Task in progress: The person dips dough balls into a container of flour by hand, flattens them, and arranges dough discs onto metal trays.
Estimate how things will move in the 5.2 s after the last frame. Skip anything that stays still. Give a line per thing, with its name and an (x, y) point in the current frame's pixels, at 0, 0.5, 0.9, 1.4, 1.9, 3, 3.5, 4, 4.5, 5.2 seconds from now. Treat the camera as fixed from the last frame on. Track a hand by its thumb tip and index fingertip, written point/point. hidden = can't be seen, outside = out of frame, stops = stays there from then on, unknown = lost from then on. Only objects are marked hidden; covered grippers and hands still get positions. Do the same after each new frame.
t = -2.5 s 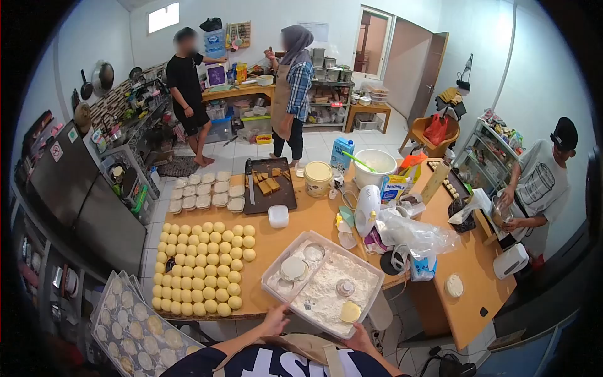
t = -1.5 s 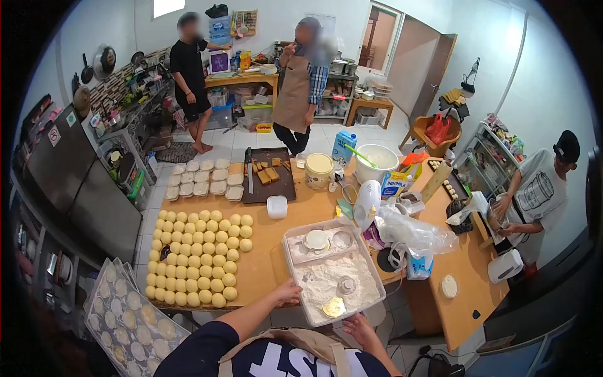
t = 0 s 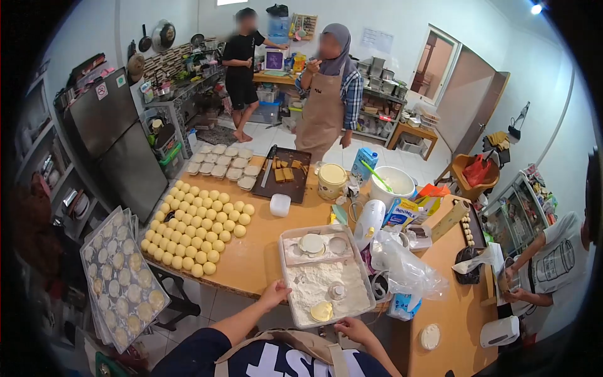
clear plastic flour container: (326, 274) (320, 277) (309, 279) (310, 275) (310, 271) (330, 261) (319, 259) (256, 242) stops
left hand: (290, 290)/(287, 283) (263, 321)/(261, 310) (216, 323)/(216, 314) (210, 319)/(212, 311) (217, 301)/(218, 294) (252, 286)/(254, 280) (235, 278)/(235, 269) (173, 265)/(169, 255) (119, 324)/(107, 323) (123, 351)/(129, 350)
right hand: (335, 326)/(338, 325) (327, 312)/(333, 303) (285, 302)/(297, 289) (293, 306)/(296, 297) (290, 285)/(310, 275) (295, 277)/(290, 259) (282, 278)/(288, 256) (237, 261)/(234, 246) (146, 247)/(142, 240) (136, 258)/(140, 251)

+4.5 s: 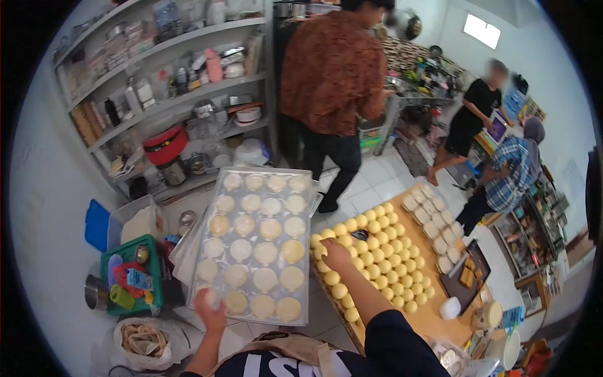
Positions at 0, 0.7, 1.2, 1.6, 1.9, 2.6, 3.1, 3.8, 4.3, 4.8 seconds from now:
stack of metal trays with dough discs: (254, 244) (251, 244) (246, 246) (242, 242) (239, 243) (237, 241) (235, 238) (225, 242) (215, 248) (206, 254)
left hand: (222, 302)/(208, 291) (194, 308)/(201, 307) (191, 299)/(198, 294) (194, 298)/(212, 290) (192, 294)/(210, 286) (199, 296)/(211, 290) (217, 297)/(227, 293) (193, 293)/(203, 290) (176, 300)/(185, 294) (163, 308)/(170, 303)
right hand: (323, 256)/(323, 243) (301, 255)/(310, 249) (298, 262)/(301, 254) (287, 259)/(292, 258) (282, 263)/(286, 262) (270, 267)/(278, 266) (278, 253)/(284, 253) (255, 267)/(258, 265) (288, 253)/(292, 254) (292, 261)/(291, 260)

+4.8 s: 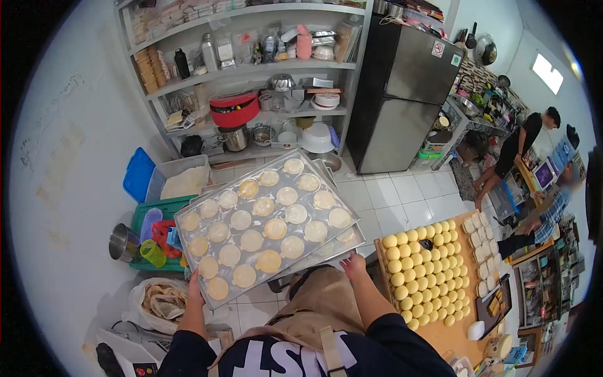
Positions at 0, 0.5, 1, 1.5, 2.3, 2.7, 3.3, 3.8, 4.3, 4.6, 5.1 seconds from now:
stack of metal trays with dough discs: (262, 224) (267, 238) (271, 251) stops
left hand: (197, 269)/(206, 266) (196, 284)/(200, 280) (191, 290)/(200, 289) (189, 288)/(200, 288) (303, 272)/(302, 256) (394, 340)/(406, 331) (380, 369)/(388, 362) (339, 359)/(345, 352) (229, 318)/(226, 309) (187, 317)/(182, 308) (181, 331)/(174, 324)
right hand: (351, 252)/(349, 251) (359, 268)/(355, 263) (362, 291)/(361, 281) (362, 300)/(363, 292) (433, 357)/(434, 352) outside outside outside (434, 304)/(434, 301) (343, 227)/(338, 246) (296, 166)/(299, 178)

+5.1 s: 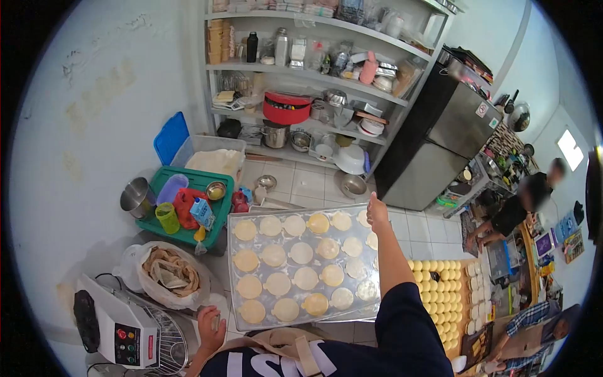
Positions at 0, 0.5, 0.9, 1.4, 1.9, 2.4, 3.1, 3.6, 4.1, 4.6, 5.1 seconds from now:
left hand: (223, 322)/(218, 314) (248, 322)/(243, 313) (265, 327)/(261, 318) (269, 332)/(265, 324) (290, 324)/(286, 315) (278, 322)/(276, 312) (309, 342)/(317, 334) outside outside (334, 376)/(342, 371) (243, 330)/(244, 323)
right hand: (369, 195)/(370, 205) (364, 257)/(362, 262) (352, 203)/(354, 207) (377, 202)/(381, 203) (400, 249)/(401, 249) (363, 251)/(367, 251) (416, 375)/(419, 372) outside outside outside (373, 279)/(372, 276)

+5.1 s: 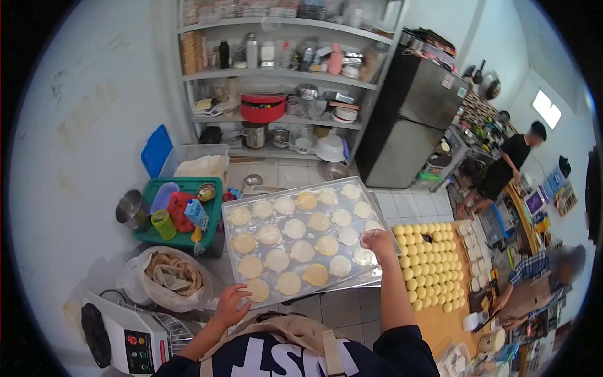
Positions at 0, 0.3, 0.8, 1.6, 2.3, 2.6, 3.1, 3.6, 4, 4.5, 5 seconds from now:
left hand: (250, 304)/(249, 295) (237, 305)/(235, 298) (242, 305)/(238, 298) (243, 310)/(238, 304) (238, 302)/(237, 296) (264, 298)/(266, 291) (342, 319)/(347, 313) (392, 346)/(399, 342) (382, 336)/(388, 331) (321, 300)/(325, 296) (261, 289)/(263, 282)
right hand: (364, 237)/(362, 235) (345, 220)/(344, 219) (322, 185)/(321, 184) (286, 176)/(287, 175) (312, 232)/(307, 230) (323, 264)/(318, 257) (445, 343)/(446, 338) outside outside (475, 332)/(478, 332) (348, 235)/(346, 238)

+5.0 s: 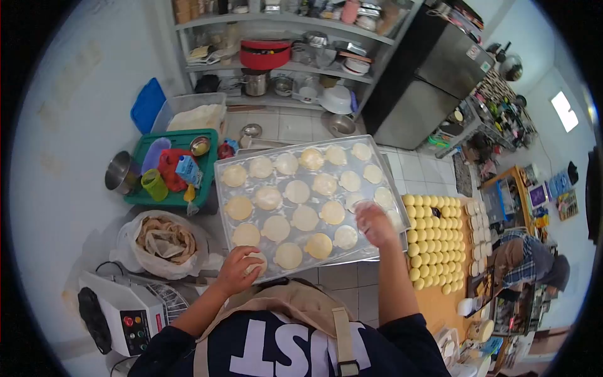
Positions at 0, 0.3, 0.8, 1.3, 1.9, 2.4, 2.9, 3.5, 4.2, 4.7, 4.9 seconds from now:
left hand: (259, 270)/(260, 262) (233, 275)/(233, 267) (227, 279)/(225, 272) (218, 284)/(215, 277) (208, 286)/(205, 279) (205, 293)/(201, 288) (214, 283)/(211, 278) (288, 268)/(290, 255) (396, 318)/(403, 313) (365, 305)/(371, 300) (333, 293)/(339, 288)
right hand: (360, 207)/(357, 211) (327, 221)/(328, 229) (279, 247)/(281, 250) (261, 169)/(263, 172) (266, 182)/(271, 180) (235, 162)/(235, 160) (232, 187)/(230, 184) (334, 255)/(332, 233) (423, 367)/(423, 368) (430, 371)/(431, 369) (455, 333)/(455, 332)

